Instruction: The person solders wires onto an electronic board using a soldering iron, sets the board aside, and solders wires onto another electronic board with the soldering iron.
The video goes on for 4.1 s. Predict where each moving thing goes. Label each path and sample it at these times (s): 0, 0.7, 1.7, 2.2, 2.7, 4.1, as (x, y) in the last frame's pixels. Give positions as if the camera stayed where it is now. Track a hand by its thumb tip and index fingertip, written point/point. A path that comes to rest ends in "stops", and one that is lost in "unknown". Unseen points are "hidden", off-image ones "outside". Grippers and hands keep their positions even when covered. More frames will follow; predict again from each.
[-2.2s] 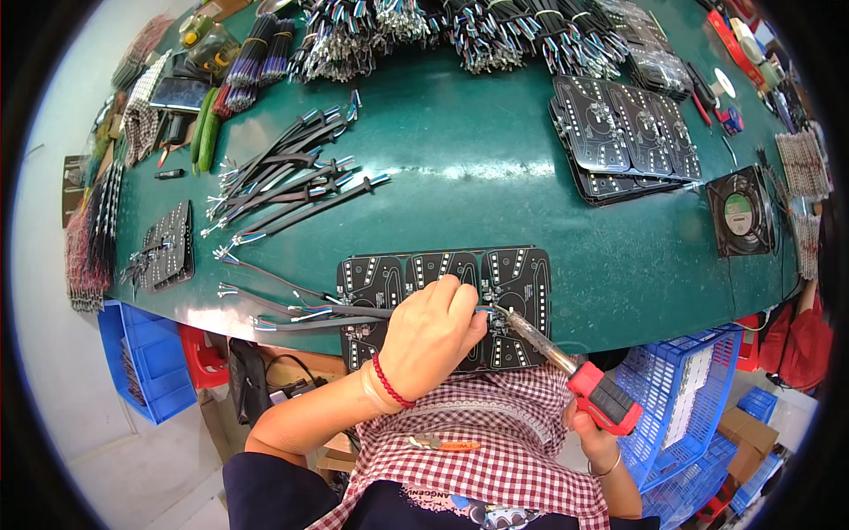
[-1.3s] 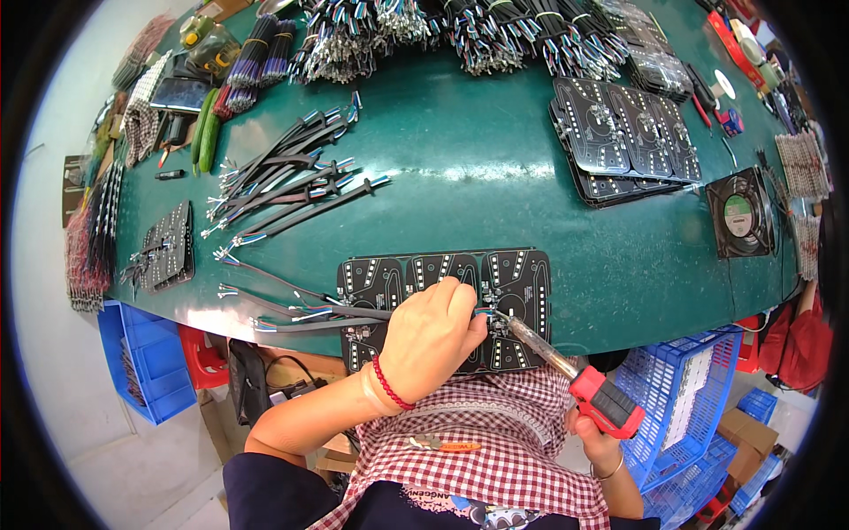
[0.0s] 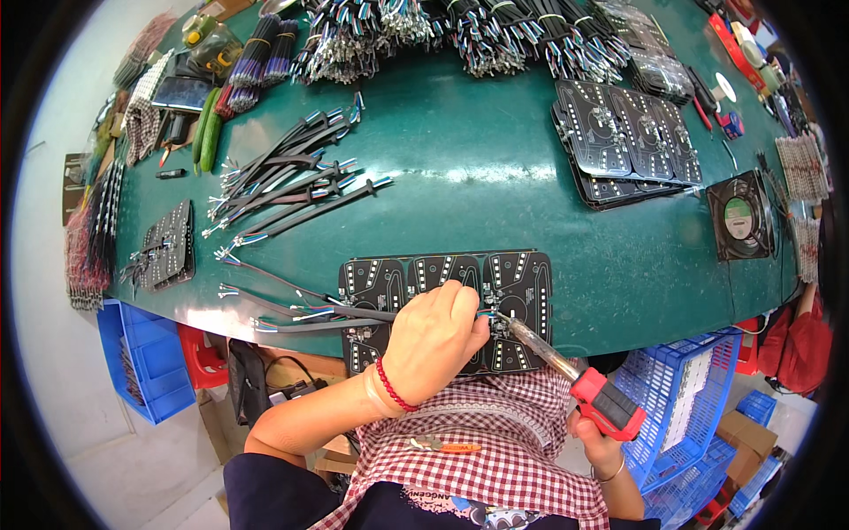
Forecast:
red soldering gun: (588, 386) (601, 379) (597, 380) (594, 390) (593, 390) (605, 369)
right hand: (571, 425)/(573, 421) (597, 422)/(584, 419) (593, 424)/(581, 419) (583, 434)/(577, 416) (578, 437)/(577, 416) (603, 407)/(593, 382)

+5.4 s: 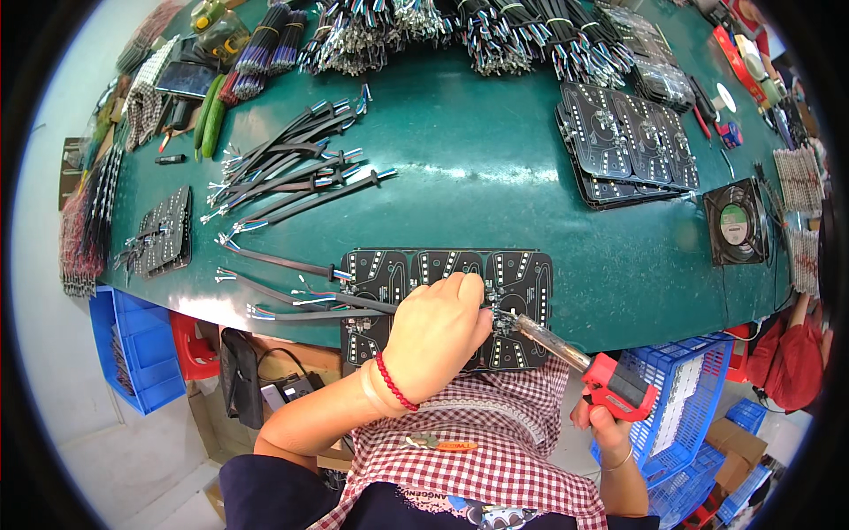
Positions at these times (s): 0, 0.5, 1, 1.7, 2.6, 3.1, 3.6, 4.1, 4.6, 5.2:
red soldering gun: (598, 374) (592, 378) (606, 380) (660, 368) (697, 362) (692, 354) (694, 373) (714, 396) (722, 390) (699, 378)
black circuit board panel: (447, 310) (447, 310) (447, 310) (451, 306) (130, 188) (158, 219) stops
black circuit board panel: (633, 136) (633, 136) (633, 136) (633, 136) (633, 136) (633, 136) (633, 136) (632, 137) (585, 211) (507, 260)
left hand: (479, 314)/(474, 302) (480, 306)/(473, 305) (482, 306)/(472, 305) (432, 351)/(457, 304) (123, 237)/(118, 205) (216, 206)/(196, 208) (271, 183)/(271, 173) (575, 137)/(545, 130) (498, 83)/(521, 61) (545, 321)/(583, 277)
right hand: (591, 414)/(585, 384) (584, 417)/(579, 396) (596, 419)/(585, 408) (648, 404)/(633, 372) (682, 389)/(645, 395) (678, 378)/(642, 384) (679, 401)/(669, 377) (694, 417)/(689, 391) (707, 408)/(700, 381) (681, 401)/(671, 367)

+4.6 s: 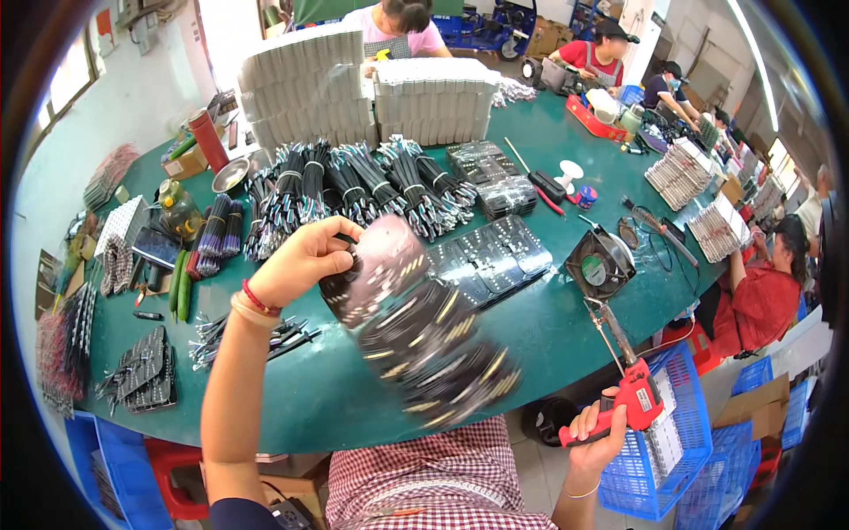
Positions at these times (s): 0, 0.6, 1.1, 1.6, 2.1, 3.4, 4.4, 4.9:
red soldering gun: (635, 386) (603, 391) (518, 365) (552, 363) (442, 367) (462, 413) (442, 429) (444, 430)
black circuit board panel: (418, 325) (405, 372) (407, 374) (393, 380) stops
black sleeved wire cable: hidden hidden hidden (275, 356) (334, 419) (276, 404) (276, 409) (277, 411)
left hand: (359, 267)/(370, 248) (454, 407)/(470, 367) (395, 402)/(387, 351) (286, 336)/(285, 322) (378, 420)/(375, 409) (328, 397)/(323, 384) (334, 398)/(327, 392) (334, 397)/(325, 391)
right hand: (629, 405)/(610, 392) (593, 414)/(573, 396) (512, 383)/(493, 371) (549, 383)/(526, 372) (411, 415)/(425, 381) (459, 447)/(457, 430) (434, 461)/(435, 456) (438, 459)/(436, 462)

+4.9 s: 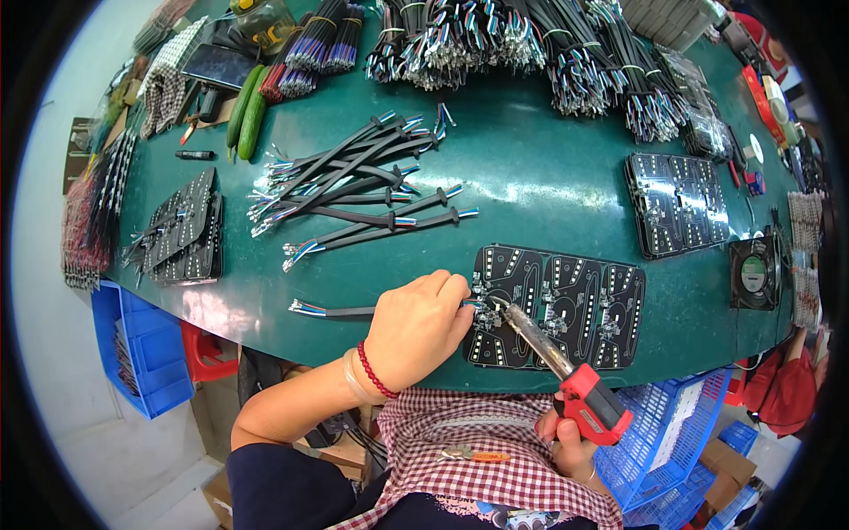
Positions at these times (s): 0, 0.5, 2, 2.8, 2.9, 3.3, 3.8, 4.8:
right hand: (563, 423)/(550, 417) (550, 424)/(548, 402) (573, 422)/(568, 391) (562, 425)/(554, 425) (563, 425)/(554, 426) (558, 425)/(552, 428) (556, 427)/(550, 432) (551, 430)/(546, 434)

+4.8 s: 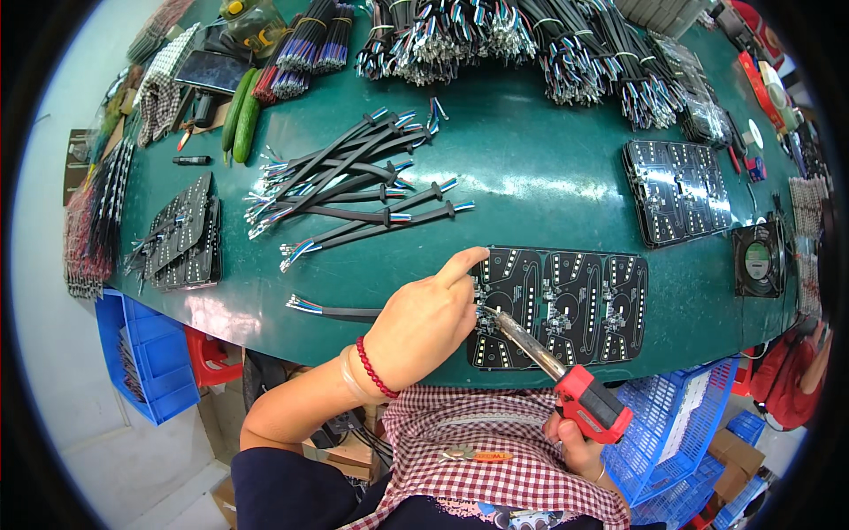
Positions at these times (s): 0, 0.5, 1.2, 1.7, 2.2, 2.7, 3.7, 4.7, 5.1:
red soldering gun: (574, 384) (573, 384) (573, 385) (573, 387) (576, 389) (572, 388) (566, 391) (585, 386) (594, 383)
left hand: (469, 306)/(458, 304) (466, 299)/(458, 299) (468, 299)/(458, 301) (470, 299)/(458, 301) (472, 299)/(458, 301) (472, 297)/(459, 297) (472, 298)/(461, 298) (473, 305)/(460, 308) (457, 324)/(460, 299)
right hand: (556, 425)/(551, 429) (555, 425)/(552, 428) (553, 426)/(551, 430) (553, 428)/(550, 430) (555, 430)/(553, 433) (550, 430)/(549, 429) (544, 432)/(555, 413) (564, 424)/(570, 413) (577, 421)/(578, 415)

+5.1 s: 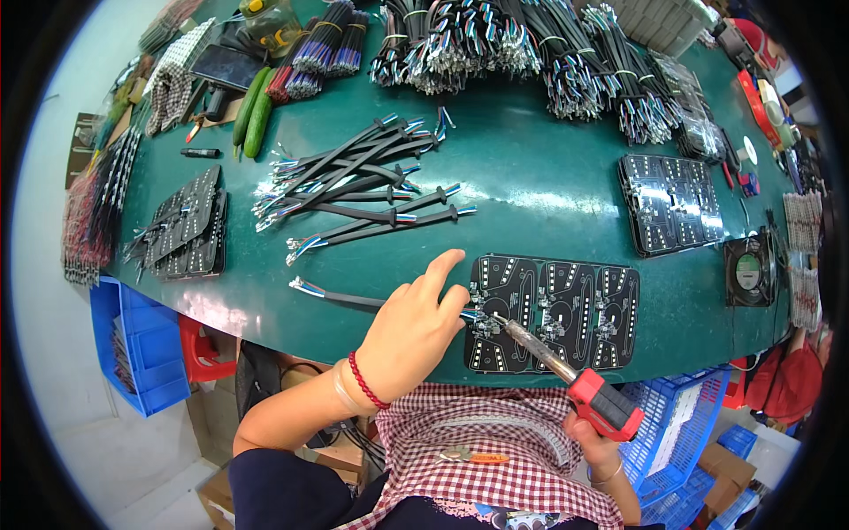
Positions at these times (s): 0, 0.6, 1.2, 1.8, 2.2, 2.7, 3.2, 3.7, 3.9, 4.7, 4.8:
black sleeved wire cable: (379, 305) (386, 304) (388, 304) (389, 304) (389, 305) (386, 306) (388, 308) (388, 303) (388, 298) (384, 300) (393, 294)
left hand: (456, 323)/(460, 299) (472, 334)/(467, 317) (473, 334)/(468, 312) (474, 336)/(470, 312) (475, 335)/(471, 314) (464, 320)/(464, 313) (463, 319)/(465, 314) (463, 319)/(464, 314) (464, 318)/(463, 314) (458, 320)/(461, 312) (468, 317)/(472, 312)
right hand: (569, 424)/(570, 418) (561, 420)/(568, 403) (557, 421)/(568, 402) (556, 420)/(568, 395) (565, 421)/(571, 410) (558, 422)/(564, 410) (556, 421)/(563, 410) (557, 422)/(561, 411) (555, 422)/(560, 413) (562, 421)/(564, 411) (569, 422)/(570, 410)

